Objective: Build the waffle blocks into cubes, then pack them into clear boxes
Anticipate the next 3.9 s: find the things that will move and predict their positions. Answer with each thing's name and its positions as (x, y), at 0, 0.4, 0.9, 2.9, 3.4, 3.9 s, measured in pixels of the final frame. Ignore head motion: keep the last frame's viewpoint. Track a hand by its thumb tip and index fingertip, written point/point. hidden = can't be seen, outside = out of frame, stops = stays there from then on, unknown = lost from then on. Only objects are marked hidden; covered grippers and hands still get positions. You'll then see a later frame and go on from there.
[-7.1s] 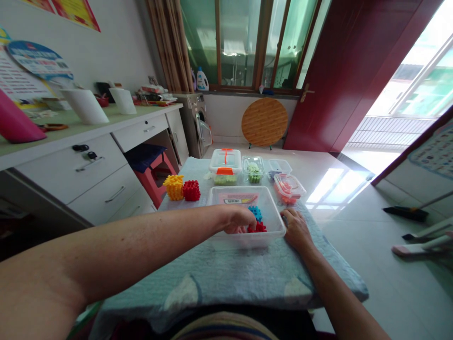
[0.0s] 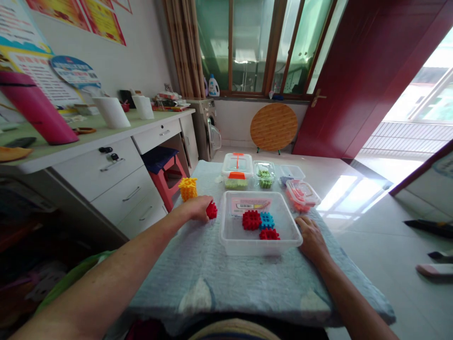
red waffle block cube: (210, 210) (211, 210) (206, 203) (241, 232) hidden hidden
left hand: (206, 222)/(211, 209) (207, 220)/(211, 211) (201, 213)/(205, 205) (245, 253)/(243, 249) unknown

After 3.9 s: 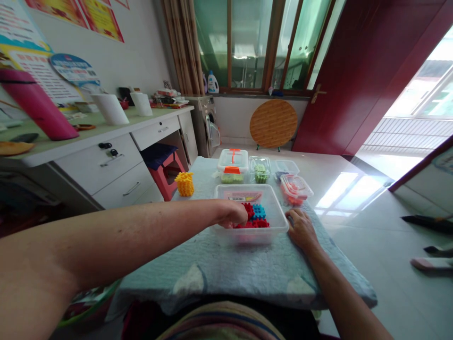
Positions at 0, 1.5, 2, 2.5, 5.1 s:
yellow waffle block cube: (184, 179) (186, 180) (191, 163) hidden hidden

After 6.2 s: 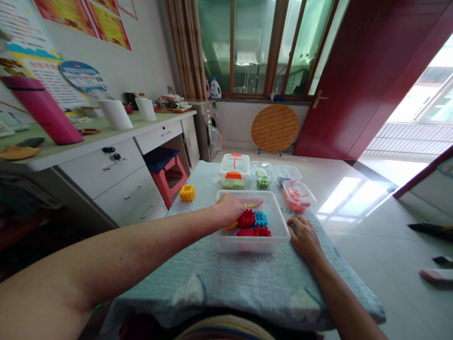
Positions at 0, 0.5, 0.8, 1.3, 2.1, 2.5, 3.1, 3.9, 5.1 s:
yellow waffle block cube: (188, 193) (188, 193) (188, 193) (190, 193) (198, 180) (238, 214) (236, 230) (227, 231) (227, 231)
large clear plastic box: (251, 221) (251, 221) (251, 221) (251, 221) (251, 221) (251, 221) (251, 221) (251, 221) (241, 207)
left hand: (236, 211)/(235, 215) (237, 212)/(244, 207) (197, 186)/(207, 171) (184, 202)/(199, 185) (197, 192)/(206, 174) (231, 226)/(251, 207) (227, 236)/(238, 233) (232, 217)/(242, 216) (220, 231)/(211, 203)
right hand: (289, 227)/(288, 226) (289, 227)/(288, 226) (289, 227)/(287, 226) (289, 227)/(287, 225) (289, 227)/(287, 225) (289, 227)/(288, 226) (289, 227)/(287, 225) (289, 227)/(287, 226) (275, 213)/(266, 212)

